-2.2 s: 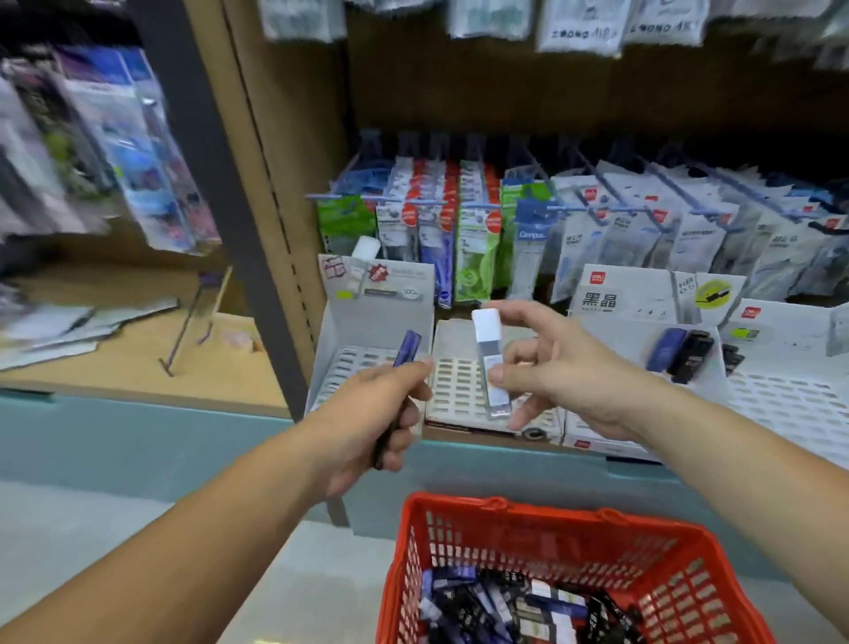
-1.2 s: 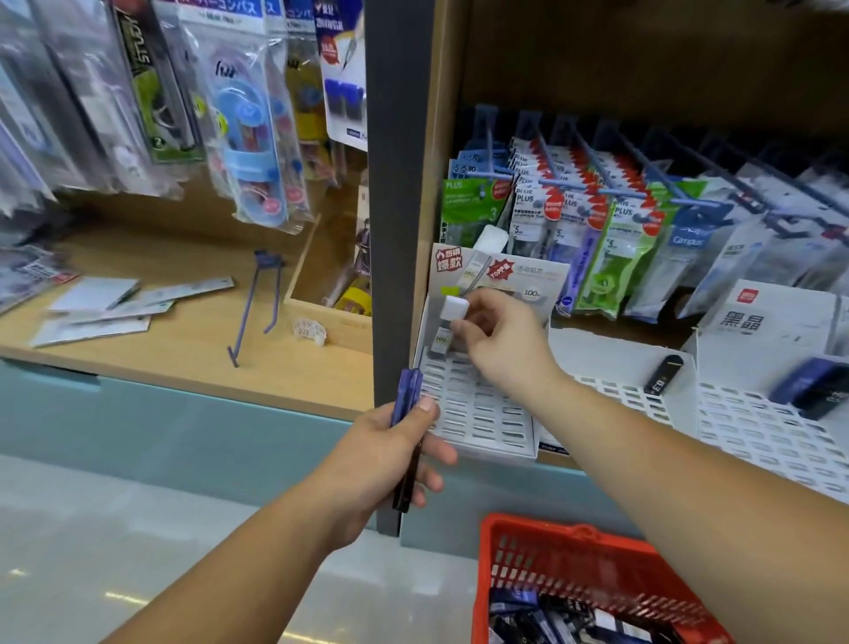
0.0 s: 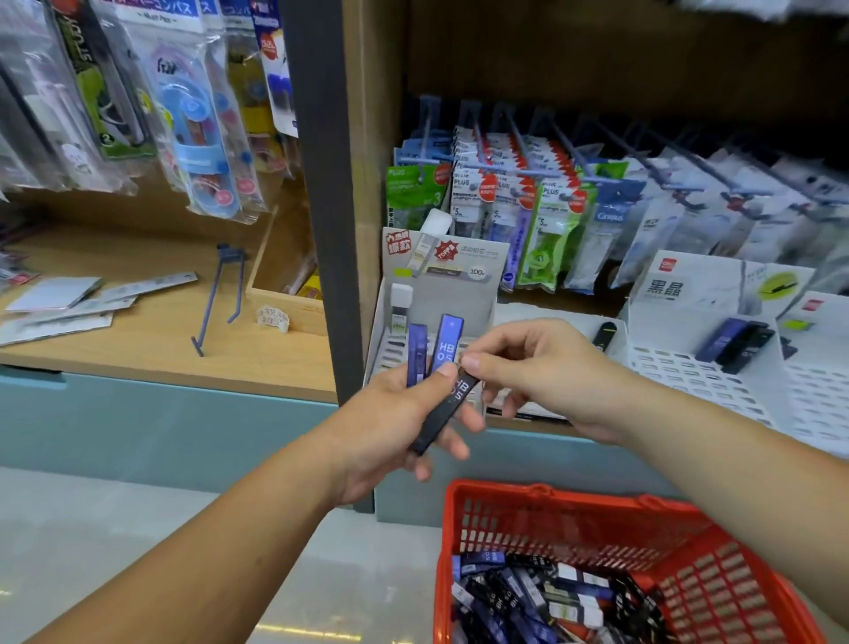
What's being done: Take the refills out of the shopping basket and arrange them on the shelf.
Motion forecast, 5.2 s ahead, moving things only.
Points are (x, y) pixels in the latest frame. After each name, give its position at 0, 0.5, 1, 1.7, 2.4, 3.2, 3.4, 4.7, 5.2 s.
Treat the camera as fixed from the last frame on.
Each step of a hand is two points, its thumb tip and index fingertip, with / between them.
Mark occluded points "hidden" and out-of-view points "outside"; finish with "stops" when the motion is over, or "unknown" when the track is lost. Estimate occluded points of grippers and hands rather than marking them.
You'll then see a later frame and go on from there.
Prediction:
black HB refill case: (444, 412) (562, 372) (744, 357) (761, 357) stops
blue HB refill case: (446, 348) (530, 362) (645, 386) (674, 387) (689, 386) (734, 346) (731, 347) stops
blue HB refill case: (417, 355) (508, 360) (633, 360) (641, 366) (651, 369) (654, 370) (668, 372) outside (805, 352)
left hand: (454, 365)/(474, 375) (541, 372)/(545, 394) (665, 376)/(660, 397) (671, 385)/(681, 394) (678, 385)/(695, 386) (649, 366)/(663, 393) (660, 374)/(670, 393) (755, 408)/(766, 396) (743, 408)/(758, 392)
right hand: (467, 360)/(466, 368) (577, 358)/(578, 344) (767, 351)/(779, 338) (784, 351)/(773, 337) (750, 333)/(750, 344) (750, 330)/(750, 320) (750, 333)/(742, 323) outside (817, 354)/(810, 338)

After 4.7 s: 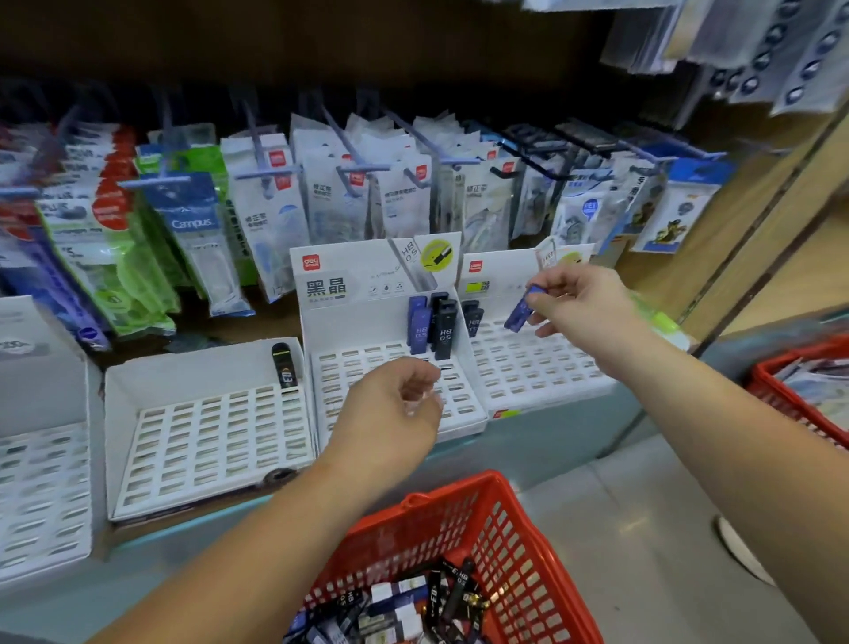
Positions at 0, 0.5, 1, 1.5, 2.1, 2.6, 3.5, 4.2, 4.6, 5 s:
blue HB refill case: (523, 308) (491, 309) stops
left hand: (435, 395)/(441, 379) (441, 390)/(449, 369) (440, 393)/(446, 370) (441, 399)/(426, 381) (423, 438)/(419, 398) outside outside outside outside outside
right hand: (534, 299)/(531, 293) (502, 307)/(490, 296) (499, 308)/(489, 295) (492, 308)/(487, 291) (479, 356)/(503, 368) outside outside/(394, 639) outside/(403, 627) outside outside/(428, 634)

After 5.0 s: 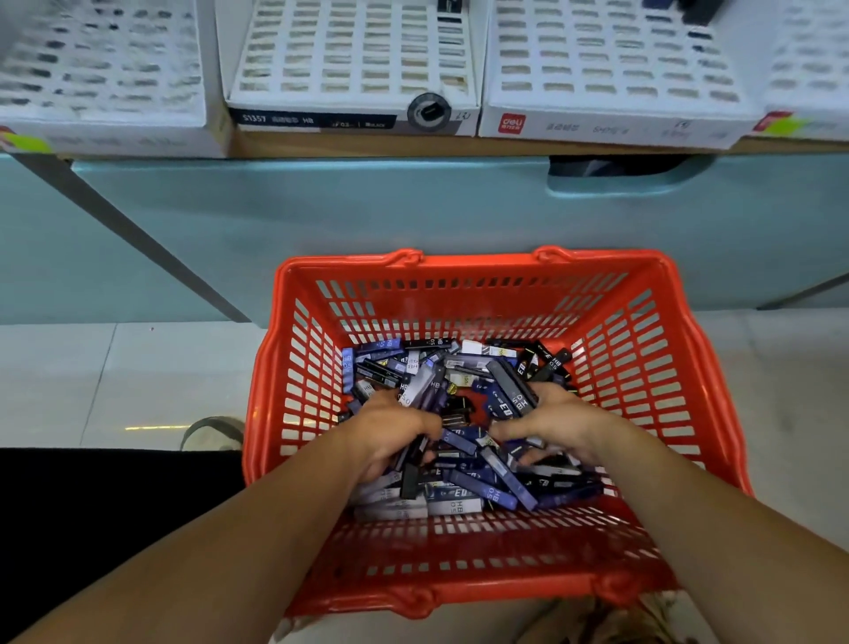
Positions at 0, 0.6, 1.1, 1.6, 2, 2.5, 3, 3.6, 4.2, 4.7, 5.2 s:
bunch of black and blue refill cases: (417, 418) (404, 419) (411, 382) (384, 195) (416, 6) outside outside outside outside outside outside
black HB refill case: (516, 386) (517, 379) (528, 358) (625, 182) (653, 62) outside outside outside outside outside outside
black HB refill case: (505, 388) (500, 381) (518, 360) (570, 210) (595, 107) (646, 24) outside outside (679, 47) (637, 46) outside
black HB refill case: (411, 474) (393, 477) (407, 443) (363, 328) (370, 206) (409, 133) (443, 110) (460, 134) (488, 160) (501, 148) (511, 104)
blue HB refill case: hidden (408, 438) (419, 388) (404, 211) (442, 61) (473, 8) outside (496, 3) (532, 29) (537, 25) outside
translucent grey refill case: (418, 385) (406, 390) (406, 334) (385, 83) outside outside outside outside outside outside outside
navy Campus refill case: hidden (529, 432) (552, 419) (654, 321) (649, 226) (684, 134) outside outside outside outside outside
left hand: (448, 442)/(408, 392) (447, 415)/(388, 401) (442, 383)/(428, 378) (500, 180)/(448, 178) outside/(526, 6) outside outside outside outside outside outside
right hand: (490, 444)/(510, 394) (489, 401)/(496, 399) (511, 390)/(518, 388) (568, 313)/(592, 316) (556, 212)/(560, 216) (589, 205)/(623, 174) outside/(703, 1) outside outside outside outside

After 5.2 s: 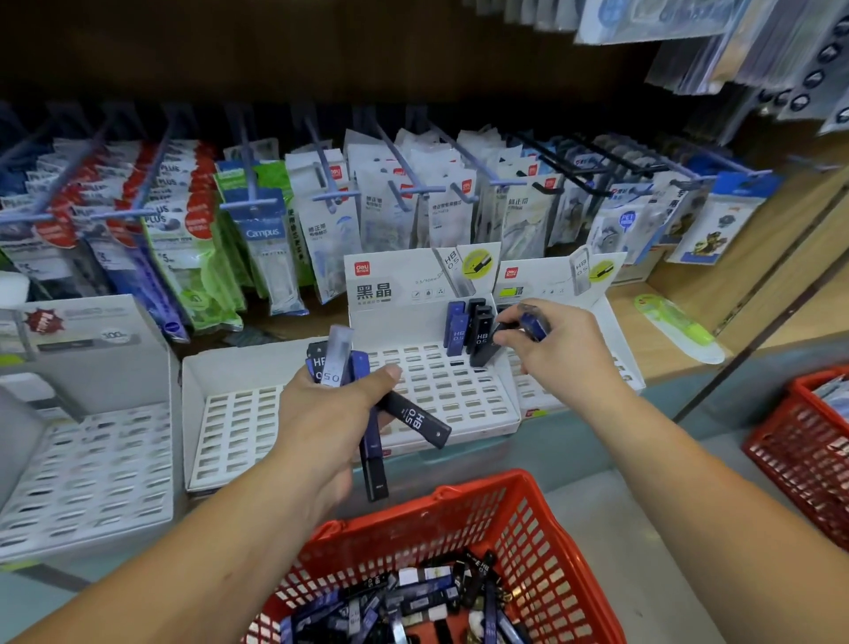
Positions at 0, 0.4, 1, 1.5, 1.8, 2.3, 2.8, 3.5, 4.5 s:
bunch of black and blue refill cases: (328, 367) (325, 365) (326, 367) (358, 370) (365, 379) (367, 378) (324, 361) (357, 362) (393, 389)
black HB refill case: (414, 418) (417, 410) (422, 406) (461, 358) (492, 348) (493, 359) stops
black HB refill case: (374, 471) (380, 467) (389, 463) (411, 476) (391, 491) (403, 486) (412, 431) (448, 405) (504, 364)
blue HB refill case: (366, 404) (367, 400) (373, 400) (399, 406) (397, 421) (398, 415) (378, 384) (393, 409) (406, 446)
translucent grey refill case: (337, 357) (336, 354) (337, 355) (367, 360) (373, 371) (366, 367) (332, 346) (369, 355) (385, 381)
navy Campus refill case: (533, 325) (521, 327) (516, 338) (535, 343) (538, 340) (522, 345) (457, 431) (512, 405) (552, 343)
left hand: (396, 366)/(363, 360) (397, 359)/(363, 356) (399, 359)/(368, 359) (429, 366)/(404, 362) (436, 384)/(413, 387) (431, 374)/(417, 385) (390, 339)/(379, 344) (427, 378)/(402, 370) (450, 406)/(434, 410)
right hand: (495, 335)/(497, 323) (489, 336)/(490, 318) (474, 345)/(476, 344) (492, 342)/(499, 339) (510, 347)/(505, 335) (502, 348)/(500, 335) (410, 456)/(424, 457) (470, 418)/(477, 434) (517, 350)/(513, 338)

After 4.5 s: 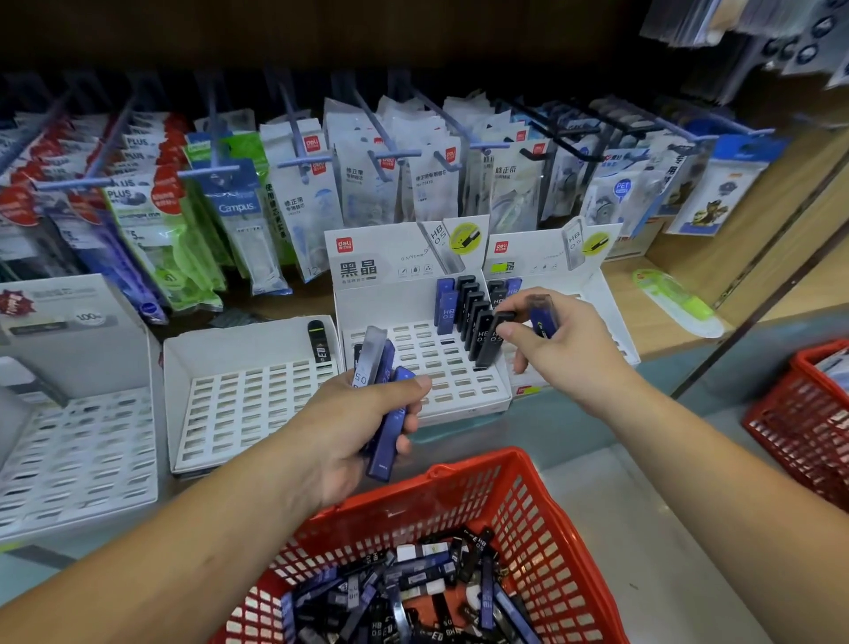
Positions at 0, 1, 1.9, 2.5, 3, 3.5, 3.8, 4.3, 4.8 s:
bunch of black and blue refill cases: (377, 367) (393, 361) (379, 373) (375, 374) (375, 366) (380, 363) (372, 369) (368, 363) (324, 352)
blue HB refill case: (391, 424) (407, 415) (471, 302) (452, 318) (448, 314) (444, 310) (442, 307) hidden hidden
blue HB refill case: (383, 365) (400, 360) (391, 368) (386, 364) (394, 364) (421, 340) (423, 329) (453, 324) (447, 327)
translucent grey refill case: hidden hidden (389, 434) (396, 414) (400, 404) (395, 419) (386, 408) (393, 399) (357, 364)
translucent grey refill case: (369, 359) (382, 355) (373, 355) (358, 348) (356, 346) (360, 351) hidden hidden hidden
navy Campus refill case: (541, 317) (494, 343) (535, 284) (486, 298) (484, 301) (495, 286) (484, 295) (492, 300) (460, 306)
left hand: (435, 383)/(420, 387) (454, 384)/(437, 381) (428, 379)/(419, 385) (420, 374)/(423, 377) (427, 373)/(423, 379) (431, 383)/(427, 389) (419, 377)/(412, 387) (410, 361)/(406, 379) (363, 372)/(365, 370)
right hand: (506, 325)/(501, 313) (445, 341)/(452, 356) (495, 287)/(498, 278) (459, 310)/(453, 299) (456, 303)/(453, 296) (453, 290)/(453, 291) (451, 298)/(449, 297) (464, 310)/(457, 300) (451, 308)/(443, 301)

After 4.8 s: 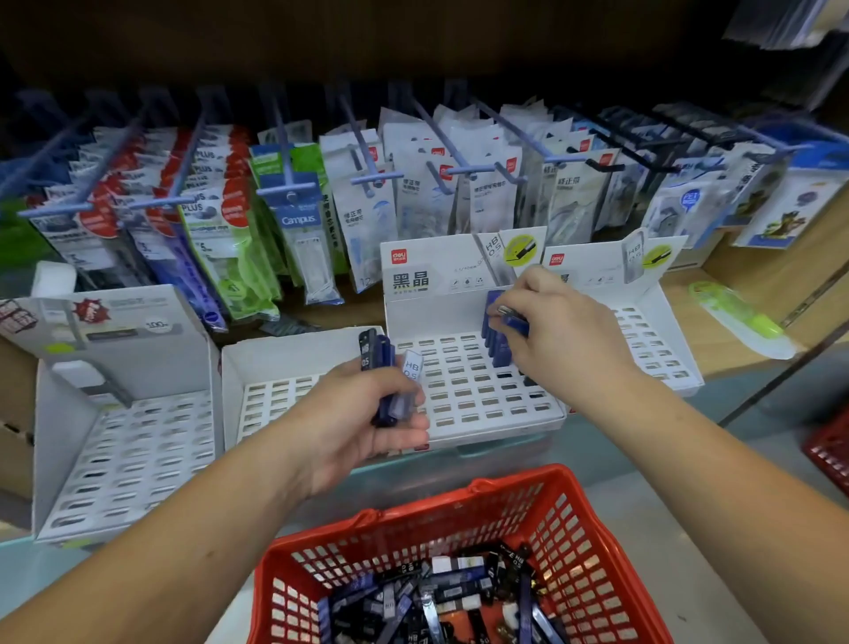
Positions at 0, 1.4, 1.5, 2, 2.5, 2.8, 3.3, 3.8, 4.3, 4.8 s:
bunch of black and blue refill cases: (377, 365) (479, 362) (495, 350) (519, 359) (515, 363) (507, 360) (502, 341) (514, 353) (511, 369) (513, 367)
blue HB refill case: (501, 343) (518, 328) stops
translucent grey refill case: (410, 378) (547, 360) (566, 357) (606, 301) (593, 300) (591, 301) stops
translucent grey refill case: hidden (500, 365) (516, 353) (541, 359) (540, 362) (530, 360) (548, 346) (603, 305) stops
blue HB refill case: hidden hidden hidden hidden hidden hidden hidden (536, 358) (535, 380) (547, 365)
navy Campus refill case: (515, 321) (622, 357) (640, 355) (661, 289) (624, 291) (610, 292) (621, 303) (650, 282) (624, 287) (629, 296)
left hand: (416, 387)/(418, 384) (526, 380)/(526, 378) (540, 369)/(540, 370) (563, 373)/(544, 385) (567, 372)/(537, 393) (565, 375)/(529, 373) (582, 381)/(558, 373) (563, 360)/(553, 378) (556, 384)/(549, 374) (551, 389)/(547, 385)
right hand: (505, 323)/(496, 315) (564, 351)/(569, 345) (584, 348)/(583, 338) (625, 288)/(631, 284) (596, 294)/(597, 288) (600, 296)/(596, 281) (576, 302)/(579, 314) (614, 285)/(621, 280) (593, 295)/(593, 288) (595, 301)/(597, 291)

